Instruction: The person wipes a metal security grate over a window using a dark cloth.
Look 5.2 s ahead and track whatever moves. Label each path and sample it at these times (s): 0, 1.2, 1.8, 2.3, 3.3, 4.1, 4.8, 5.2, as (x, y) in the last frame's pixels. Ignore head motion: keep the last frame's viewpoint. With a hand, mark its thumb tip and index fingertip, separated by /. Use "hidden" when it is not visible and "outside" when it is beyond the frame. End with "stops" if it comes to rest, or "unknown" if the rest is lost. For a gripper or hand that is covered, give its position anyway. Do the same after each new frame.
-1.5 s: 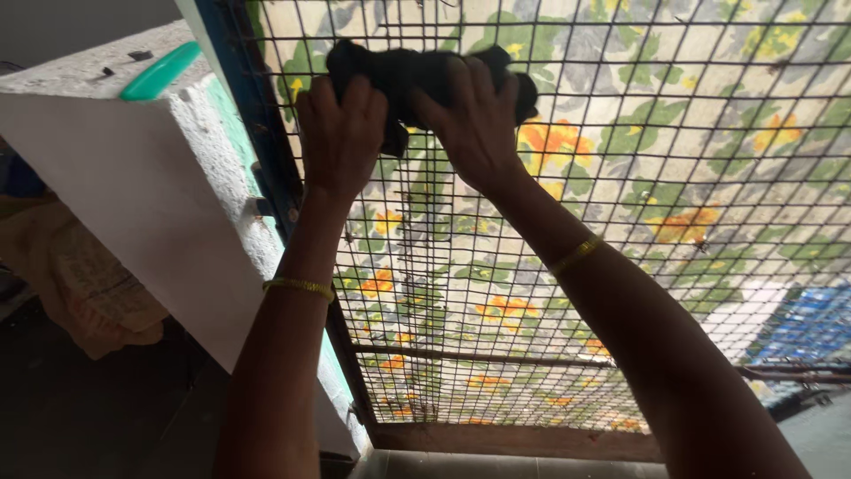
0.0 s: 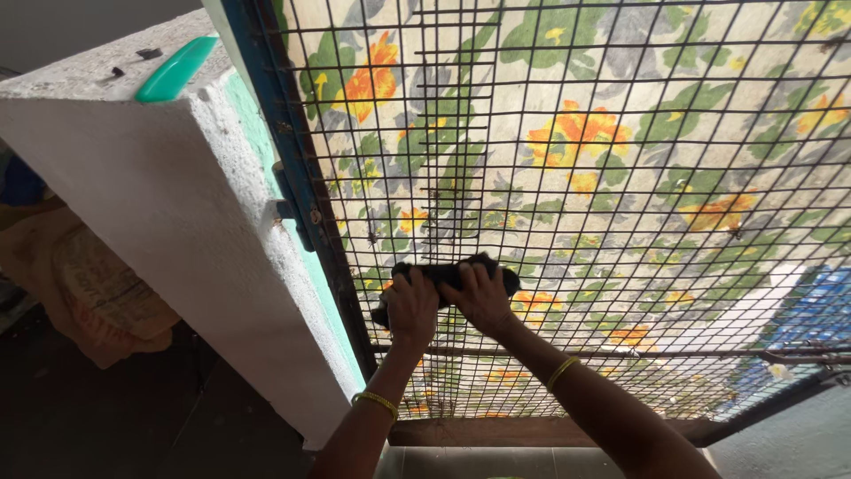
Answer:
dark cloth: (444, 281) (637, 110) (619, 193) (621, 223) (618, 284) (808, 141) (753, 226) (718, 279)
left hand: (426, 301)/(418, 292) (615, 118)/(622, 114) (607, 197)/(605, 202) (616, 223)/(612, 225) (617, 279)/(612, 273) (806, 142)/(816, 138) (748, 220)/(741, 219) (714, 275)/(710, 273)
right hand: (455, 293)/(440, 280) (658, 134)/(652, 107) (625, 214)/(632, 197) (632, 238)/(635, 223) (629, 281)/(627, 279) (830, 166)/outside (764, 248)/(781, 222) (736, 304)/(732, 279)

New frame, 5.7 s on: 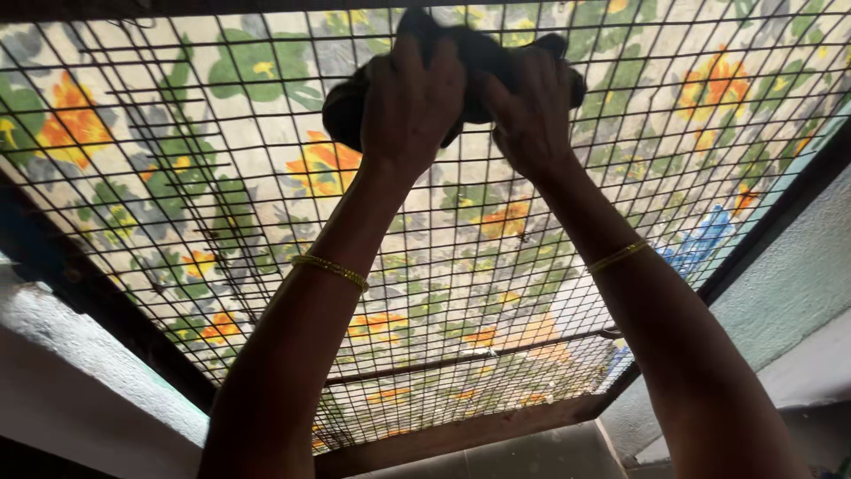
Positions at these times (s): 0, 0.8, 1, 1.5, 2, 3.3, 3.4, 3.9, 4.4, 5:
dark cloth: (456, 77) (413, 198) (411, 223) (409, 189) (537, 88) (739, 109) (708, 150) (643, 186) (545, 190) (360, 194)
left hand: (441, 71)/(437, 74) (405, 190)/(395, 191) (402, 212)/(394, 215) (383, 197)/(376, 201) (507, 111)/(502, 122) (783, 121)/(774, 110) (751, 165)/(737, 156) (666, 221)/(670, 201) (564, 222)/(556, 223) (342, 205)/(335, 212)
right hand: (497, 108)/(483, 81) (441, 213)/(430, 189) (438, 237)/(428, 213) (439, 203)/(419, 194) (562, 107)/(549, 96) (779, 147)/(792, 134) (736, 188)/(751, 176) (622, 233)/(652, 218) (543, 239)/(560, 221) (391, 229)/(371, 202)

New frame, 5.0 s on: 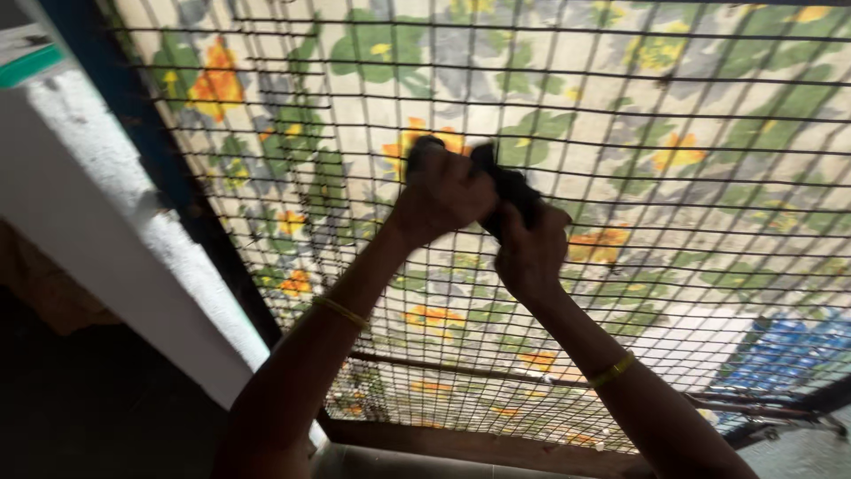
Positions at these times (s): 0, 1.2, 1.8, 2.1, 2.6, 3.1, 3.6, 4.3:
dark cloth: (496, 188) (281, 195) (320, 299) (295, 282) (338, 314) (368, 220) (436, 323) (493, 278)
left hand: (480, 193)/(472, 198) (248, 207)/(245, 214) (306, 314)/(305, 303) (268, 286)/(270, 284) (325, 321)/(319, 314) (342, 237)/(336, 227) (410, 331)/(416, 321) (471, 286)/(475, 274)
right hand: (511, 230)/(503, 198) (312, 216)/(284, 195) (321, 308)/(313, 298) (312, 294)/(292, 279) (343, 325)/(335, 309) (395, 239)/(378, 223) (457, 342)/(440, 326) (523, 300)/(507, 283)

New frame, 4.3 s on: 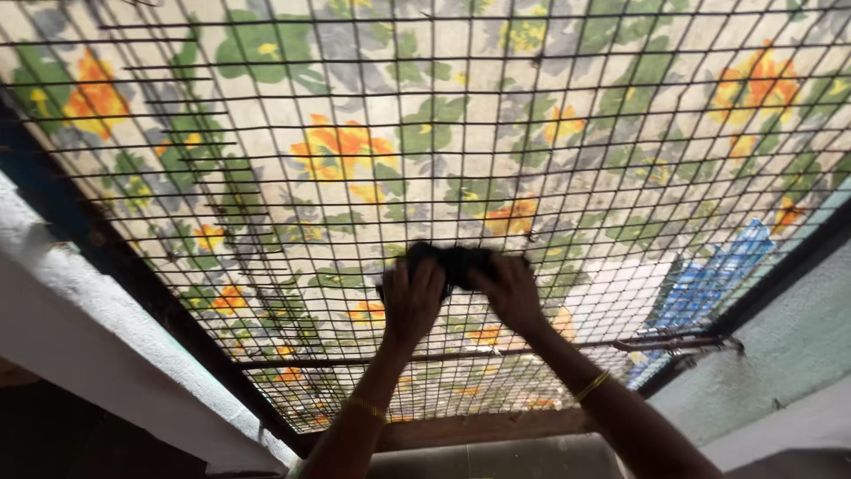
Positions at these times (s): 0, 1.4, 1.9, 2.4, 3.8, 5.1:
dark cloth: (455, 267) (665, 214) (632, 293) (754, 142) (694, 285) (663, 299)
left hand: (434, 279)/(437, 267) (655, 221)/(669, 204) (632, 302)/(631, 298) (748, 155)/(753, 139) (719, 301)/(714, 296) (684, 332)/(680, 325)
right hand: (486, 283)/(469, 269) (686, 217)/(690, 205) (655, 310)/(650, 296) (778, 157)/(791, 144) (737, 305)/(737, 296) (641, 321)/(664, 310)

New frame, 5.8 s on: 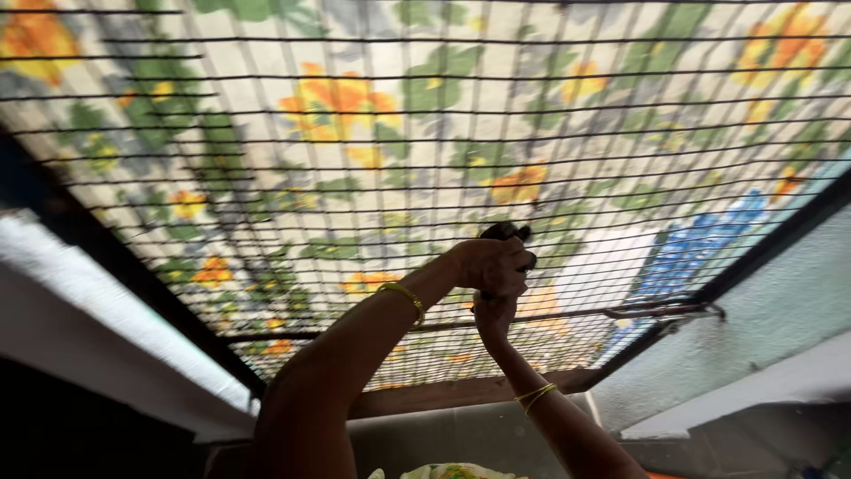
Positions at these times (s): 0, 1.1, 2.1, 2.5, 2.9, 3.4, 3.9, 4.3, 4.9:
dark cloth: (501, 247) outside outside (499, 25) outside outside outside outside outside
left hand: (508, 255)/(500, 260) (110, 39)/(112, 10) outside (445, 47)/(449, 45) outside (641, 8)/(642, 9) outside outside outside
right hand: (477, 288)/(487, 286) outside outside (549, 51)/(536, 24) outside outside outside outside outside

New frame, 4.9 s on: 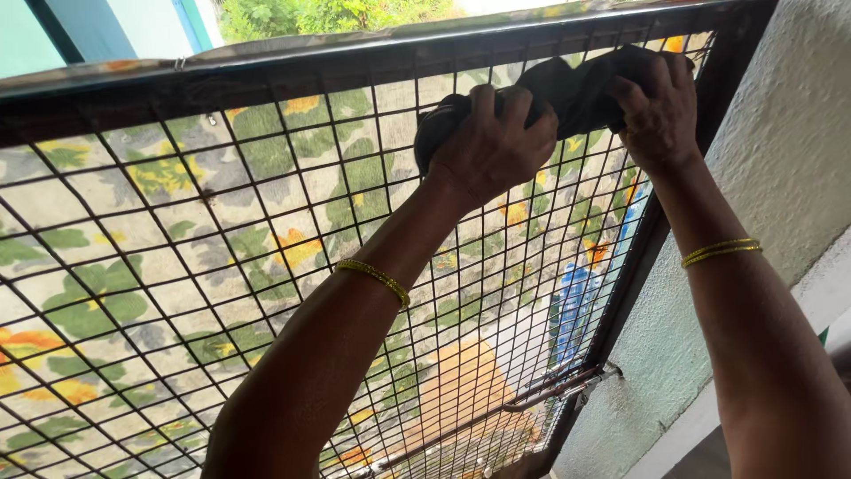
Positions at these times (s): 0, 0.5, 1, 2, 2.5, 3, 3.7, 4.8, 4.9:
dark cloth: (561, 101) (559, 139) (468, 166) outside (151, 221) (421, 198) (549, 197) (63, 312) (90, 325)
left hand: (536, 132)/(524, 125) (535, 162)/(513, 174) (430, 195)/(413, 200) outside (80, 255)/(73, 266) (387, 232)/(371, 236) (534, 216)/(523, 220) outside (27, 379)/(30, 371)
right hand: (608, 100)/(604, 80) (614, 152)/(607, 131) (513, 177)/(505, 164) (134, 185)/(66, 172) (234, 211)/(199, 200) (475, 194)/(464, 182) (600, 201)/(595, 186) (130, 292)/(88, 274) (141, 319)/(107, 298)

